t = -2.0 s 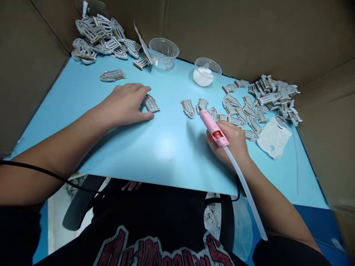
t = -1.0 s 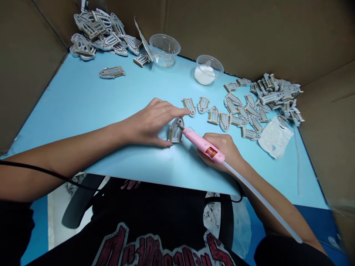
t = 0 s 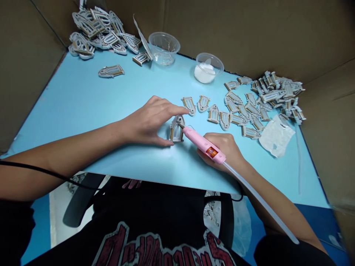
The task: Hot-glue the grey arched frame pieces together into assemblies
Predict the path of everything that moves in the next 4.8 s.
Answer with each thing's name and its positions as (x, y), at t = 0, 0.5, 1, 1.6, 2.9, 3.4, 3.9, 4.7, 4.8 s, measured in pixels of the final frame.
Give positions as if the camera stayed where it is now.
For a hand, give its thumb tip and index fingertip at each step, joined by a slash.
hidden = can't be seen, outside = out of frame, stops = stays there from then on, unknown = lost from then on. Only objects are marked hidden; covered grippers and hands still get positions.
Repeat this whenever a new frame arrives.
pink hot glue gun: (204, 145) (204, 143) (204, 143) (213, 129) (209, 133) (204, 144) (207, 144) stops
grey arched frame assembly: (177, 129) (177, 126) (177, 127) (176, 122) (168, 129) (175, 125) stops
left hand: (172, 141)/(187, 115) (173, 140)/(186, 113) (173, 139)/(186, 111) (173, 138)/(182, 106) (164, 141)/(177, 107) (171, 143)/(186, 100) (173, 143)/(189, 110) stops
right hand: (201, 149)/(211, 152) (200, 147)/(206, 150) (200, 148)/(206, 151) (207, 137)/(215, 141) (205, 138)/(213, 142) (201, 144)/(206, 150) (203, 145)/(210, 152) (205, 146)/(213, 152) (205, 146)/(213, 152)

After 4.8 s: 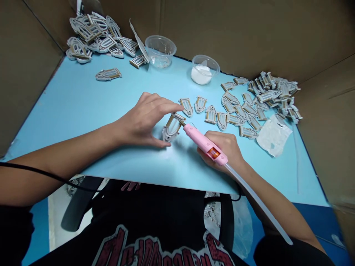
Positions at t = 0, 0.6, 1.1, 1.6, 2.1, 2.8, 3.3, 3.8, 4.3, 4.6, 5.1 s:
pink hot glue gun: (206, 145) (206, 144) (205, 144) (207, 143) (205, 144) (206, 143) (204, 144) (211, 128) (215, 123) (216, 122) (211, 117)
grey arched frame assembly: (174, 127) (173, 127) (174, 129) (174, 126) (173, 128) (172, 126) (173, 128) (162, 116) (160, 102) (167, 113) (164, 116)
left hand: (173, 145)/(185, 111) (174, 144)/(182, 112) (172, 145)/(184, 114) (173, 144)/(183, 115) (173, 145)/(182, 115) (172, 144)/(180, 114) (172, 144)/(179, 114) (164, 130)/(167, 95) (157, 113)/(160, 89) (163, 123)/(167, 100) (164, 129)/(166, 103)
right hand: (203, 146)/(211, 152) (201, 147)/(211, 152) (199, 146)/(210, 153) (201, 146)/(211, 152) (201, 147)/(211, 152) (202, 146)/(212, 152) (201, 145)/(208, 150) (204, 133)/(205, 133) (206, 128)/(207, 127) (207, 126)/(206, 128) (203, 127)/(209, 134)

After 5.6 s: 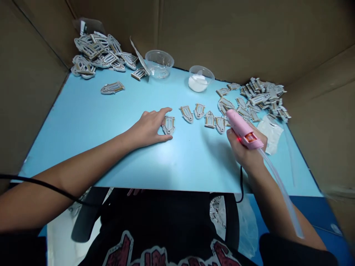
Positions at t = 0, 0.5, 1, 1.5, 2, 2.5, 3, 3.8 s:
pink hot glue gun: (244, 131) (294, 153) (284, 150) stops
grey arched frame assembly: (168, 125) (172, 122) (171, 122) (171, 117) (179, 103) (182, 107) (182, 110) (159, 102)
grey arched frame piece: (186, 114) (186, 114) (186, 114) (186, 114) (186, 114) (186, 114) (184, 115) (167, 104)
grey arched frame piece: (245, 133) (245, 133) (245, 133) (245, 133) (237, 136) (229, 139) (230, 122) hidden
left hand: (170, 137)/(171, 111) (171, 132)/(170, 110) (170, 131)/(169, 110) (168, 124)/(168, 107) (178, 109)/(179, 86) (177, 115)/(190, 102) (179, 117)/(190, 106) (221, 107)/(226, 100)
right hand: (228, 130)/(236, 140) (275, 150)/(276, 153) (267, 153)/(281, 152) (237, 161)/(239, 169) (242, 135)/(235, 126) (228, 146)/(228, 138) (230, 127)/(225, 121) (233, 112)/(235, 110)

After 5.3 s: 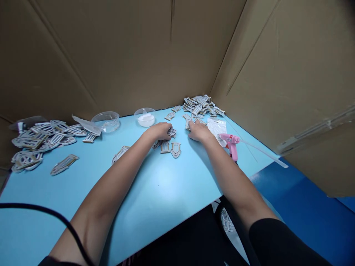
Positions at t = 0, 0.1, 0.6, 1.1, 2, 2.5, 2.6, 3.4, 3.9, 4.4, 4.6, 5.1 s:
grey arched frame piece: (176, 150) (176, 150) (176, 150) (176, 150) (176, 150) (176, 150) (176, 150) (176, 150) (176, 150) (174, 154) (173, 149) (168, 139)
left hand: (171, 138)/(170, 131) (171, 137)/(169, 132) (174, 122)/(170, 117) (173, 120)/(170, 115) (187, 108)/(182, 106) (180, 134)/(181, 126) (179, 154)/(182, 145) (172, 166)/(176, 154) (171, 165)/(175, 154) (164, 156)/(158, 141) (164, 155)/(156, 138) (160, 151)/(156, 150)
right hand: (191, 134)/(189, 127) (190, 135)/(188, 127) (187, 124)/(188, 113) (185, 127)/(186, 117) (191, 122)/(193, 110) (191, 119)/(192, 109) (189, 117)/(189, 107) (188, 132)/(189, 126) (188, 107)/(192, 105) (168, 148)/(176, 143) (171, 152)/(171, 143) (167, 144)/(166, 133)

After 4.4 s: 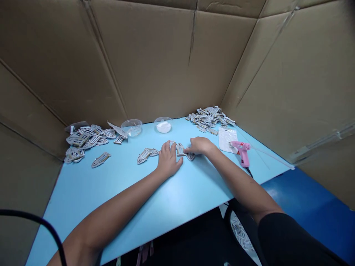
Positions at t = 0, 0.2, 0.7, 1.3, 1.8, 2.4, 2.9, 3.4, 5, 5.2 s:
grey arched frame assembly: (144, 156) (144, 156) (144, 156) (144, 156) (144, 154) (135, 154) (137, 155) (143, 156) hidden hidden
grey arched frame piece: (154, 152) (154, 152) (154, 152) (154, 152) (154, 152) (149, 153) (149, 150) (147, 155) hidden hidden
grey arched frame piece: (171, 144) (172, 145) (175, 149) (172, 154) hidden hidden hidden hidden hidden hidden
grey arched frame piece: (190, 155) (189, 151) (185, 142) (185, 145) (184, 145) (158, 149) (150, 149) (145, 155) hidden hidden
left hand: (180, 158)/(175, 144) (180, 157)/(173, 142) (177, 153)/(173, 152) (172, 160)/(170, 152) (146, 157)/(140, 146) (139, 155)/(133, 148) (140, 155)/(137, 149) (145, 159)/(141, 146) (140, 156)/(142, 151) (143, 154)/(141, 151)
right hand: (184, 152)/(190, 147) (186, 155)/(186, 147) (183, 147)/(182, 137) (185, 149)/(181, 143) (184, 149)/(181, 144) (157, 154)/(152, 144) (152, 154)/(146, 144) (147, 163)/(138, 154) (193, 114)/(199, 109) (194, 108)/(202, 103)

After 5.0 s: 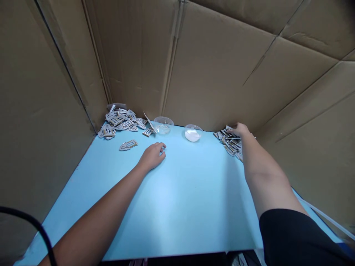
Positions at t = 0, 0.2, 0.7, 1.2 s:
left hand: (163, 153)/(166, 149) (166, 152)/(165, 148) (158, 144)/(155, 141) (149, 143)/(145, 136)
right hand: (224, 130)/(232, 127) (229, 125)/(238, 123) (193, 143)/(193, 147) (186, 151)/(185, 154)

